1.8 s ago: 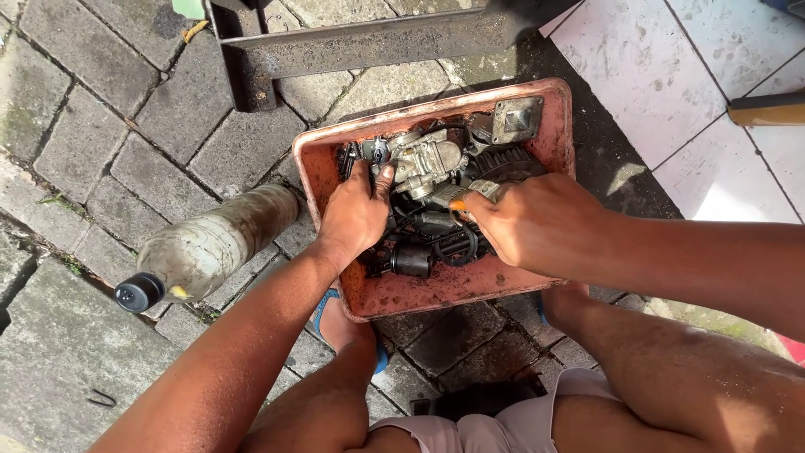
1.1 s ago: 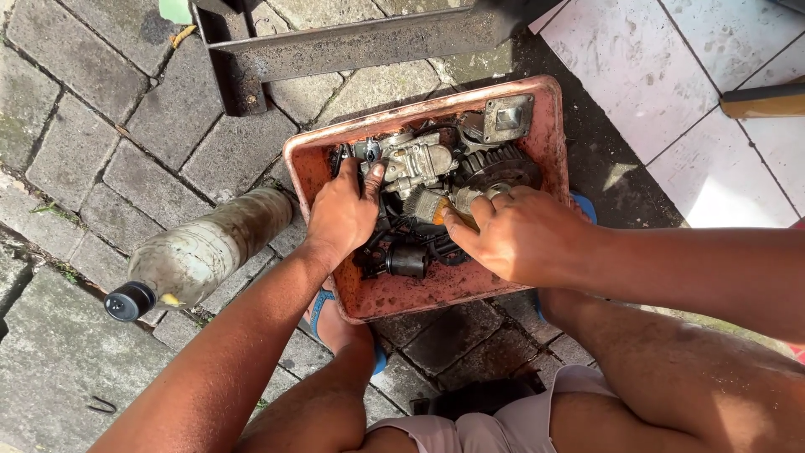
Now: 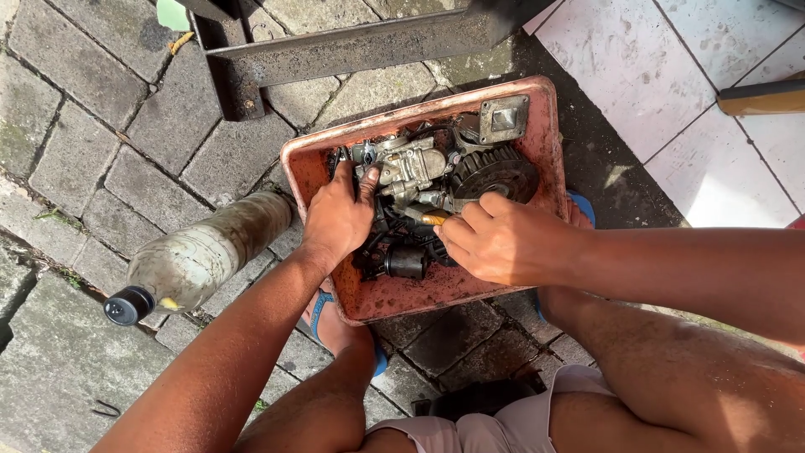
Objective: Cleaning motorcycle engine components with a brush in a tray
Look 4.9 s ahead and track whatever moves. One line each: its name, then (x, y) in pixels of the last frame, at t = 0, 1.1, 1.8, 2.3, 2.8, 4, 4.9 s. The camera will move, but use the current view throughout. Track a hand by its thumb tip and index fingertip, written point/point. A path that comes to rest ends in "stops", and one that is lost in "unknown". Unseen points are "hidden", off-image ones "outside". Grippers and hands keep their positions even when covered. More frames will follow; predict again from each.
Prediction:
orange-handled paintbrush: (431, 219) (429, 215) (440, 171) (441, 161) (443, 167) (444, 182) (426, 175)
left hand: (374, 174)/(360, 179) (380, 174)/(364, 179) (357, 215)/(356, 171) (378, 174)/(357, 172) (365, 208)/(352, 169) (381, 176)/(353, 167) (373, 200)/(358, 173)
right hand: (457, 249)/(459, 236) (460, 235)/(440, 218) (500, 180)/(431, 156) (511, 172)/(442, 151) (474, 198)/(444, 155) (495, 207)/(448, 176) (452, 184)/(447, 170)

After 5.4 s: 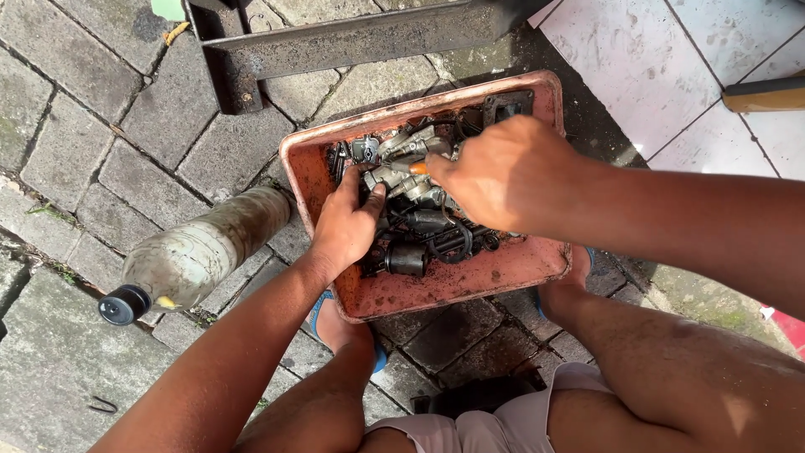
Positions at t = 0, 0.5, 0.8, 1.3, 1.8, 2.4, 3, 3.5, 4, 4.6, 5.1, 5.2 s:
orange-handled paintbrush: (419, 167) (425, 184) (429, 177) (448, 161) (483, 197) (472, 179) (473, 183) (440, 155) (454, 134) (457, 154) (460, 160) (466, 150)
left hand: (382, 186)/(358, 166) (389, 192)/(360, 172) (392, 194)/(366, 172) (391, 195)/(366, 172) (390, 195)/(366, 175) (389, 196)/(367, 176) (390, 198)/(370, 178) (402, 201)/(384, 190) (403, 202)/(383, 192) stops
right hand: (465, 177)/(435, 151) (475, 186)/(493, 203) (464, 190)/(481, 189) (466, 160)/(504, 166) (511, 187)/(532, 203) (498, 182)/(505, 189) (502, 195)/(485, 188) (465, 162)/(463, 160) (476, 147)/(491, 146) (497, 148)/(499, 164) (495, 155)/(501, 169) (495, 140)/(502, 151)

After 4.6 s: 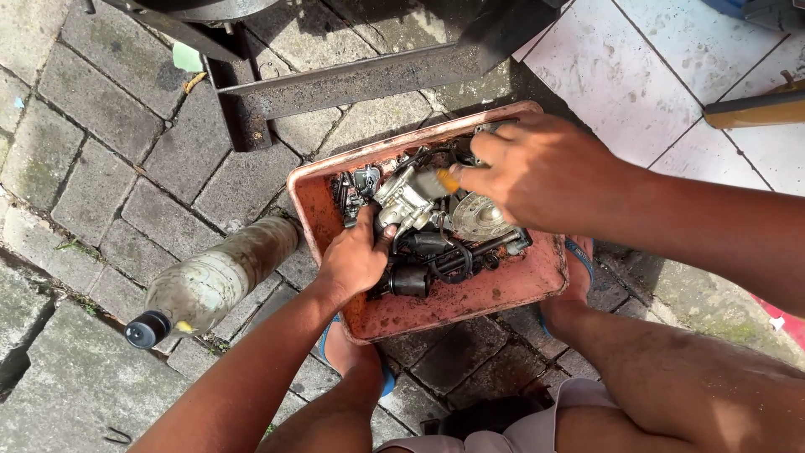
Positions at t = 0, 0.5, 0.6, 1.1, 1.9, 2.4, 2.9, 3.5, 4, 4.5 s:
orange-handled paintbrush: (448, 181) (451, 187) (456, 177) (448, 162) (452, 187) (458, 175) (457, 167) (463, 182) (447, 197) (440, 195)
silver carburetor: (406, 199) (407, 200) (408, 199) (406, 198) (405, 198) (403, 198) (402, 199) (399, 197) (397, 195) (388, 190)
left hand: (402, 232)/(384, 221) (398, 233)/(379, 222) (400, 233)/(381, 222) (393, 235)/(366, 208) (401, 235)/(381, 229) (396, 238)/(365, 211) (395, 238)/(364, 209) (401, 232)/(386, 229) (406, 242)/(378, 221) (396, 231)/(379, 217)
right hand: (484, 175)/(487, 188) (483, 181)/(490, 193) (481, 167)/(489, 177) (501, 156)/(476, 151) (483, 179)/(492, 182) (517, 159)/(474, 161) (525, 150)/(470, 143) (520, 181)/(493, 171) (503, 205)/(482, 196) (483, 207)/(474, 193)

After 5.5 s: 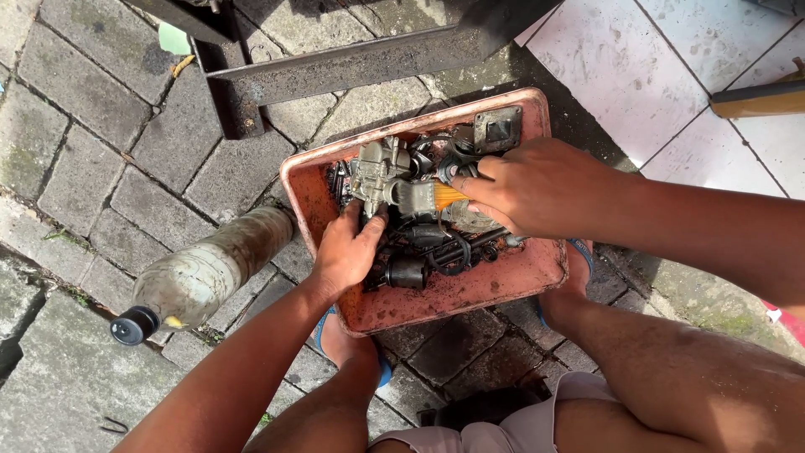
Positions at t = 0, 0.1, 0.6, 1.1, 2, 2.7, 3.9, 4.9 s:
orange-handled paintbrush: (445, 195) (453, 197) (461, 174) (440, 172) (424, 157) (440, 118) (437, 131) (422, 131)
silver carburetor: (380, 176) (380, 177) (379, 179) (380, 177) (357, 150) (381, 153) stops
left hand: (390, 219)/(370, 210) (394, 218)/(372, 211) (393, 215)/(370, 209) (391, 217)/(367, 210) (367, 208)/(339, 200) (359, 167)/(340, 179) (363, 181)/(347, 160) (358, 176)/(339, 159)
right hand: (479, 205)/(488, 197) (491, 203)/(494, 202) (497, 185)/(496, 182) (480, 184)/(478, 177) (473, 176)/(452, 146) (497, 84)/(514, 96) (448, 113)/(450, 108) (438, 130)/(450, 119)

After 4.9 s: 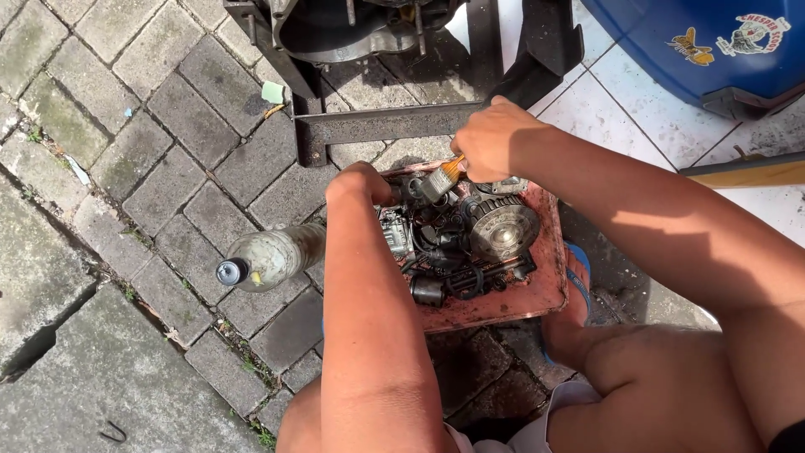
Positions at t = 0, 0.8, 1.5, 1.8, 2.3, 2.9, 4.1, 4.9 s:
orange-handled paintbrush: (450, 170) (436, 184) (426, 193) (421, 197) (427, 185) (425, 191) (488, 132) (460, 123)
silver carburetor: (415, 190) (407, 193) (404, 188) (404, 191) (405, 190) (402, 191) (424, 156) (422, 160)
left hand: (390, 207)/(375, 194) (390, 214)/(376, 194) (386, 201)/(378, 194) (385, 195)/(381, 196) (388, 195)/(383, 198) (386, 194)/(381, 194) (395, 159)/(397, 168) (386, 172)/(392, 171)
right hand: (464, 168)/(472, 164) (448, 182)/(474, 183) (445, 211)/(459, 206) (447, 200)/(459, 202) (449, 185)/(463, 190) (439, 200)/(463, 197) (515, 131)/(497, 110) (489, 117)/(483, 118)

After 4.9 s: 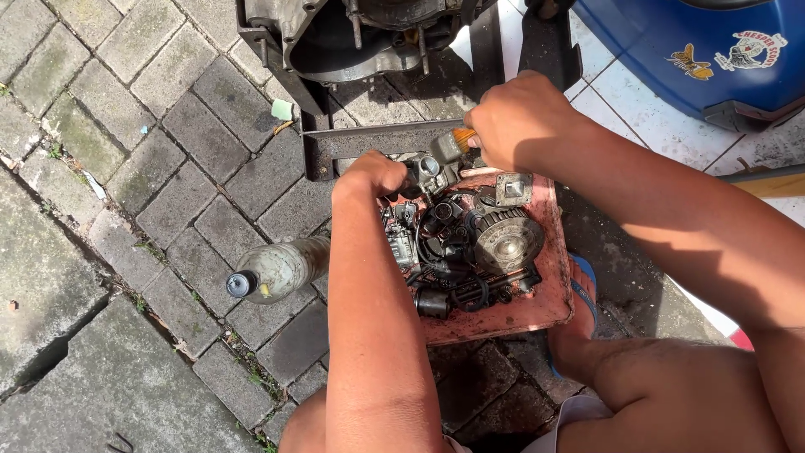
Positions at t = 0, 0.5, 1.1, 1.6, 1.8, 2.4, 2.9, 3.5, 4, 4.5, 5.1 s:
orange-handled paintbrush: (463, 138) (479, 176) (472, 149) (464, 157) (470, 159) (450, 144) (460, 140) (440, 177) (439, 191) (442, 191) (440, 206)
left hand: (391, 186)/(397, 185) (396, 180)/(393, 187) (399, 181)/(392, 189) (395, 181)/(389, 190) (402, 181)/(395, 190) (399, 182)/(394, 189) (395, 177)/(392, 185) (386, 173)/(386, 184) (389, 169)/(390, 182) stops
right hand: (491, 133)/(485, 133) (504, 166)/(514, 170) (501, 152)/(512, 156) (486, 161)/(489, 160) (474, 164)/(457, 158) (440, 147)/(439, 150) (455, 150)/(459, 157) (427, 184)/(417, 182) (426, 194)/(416, 193) (428, 189)/(425, 198) (431, 209)/(427, 210)

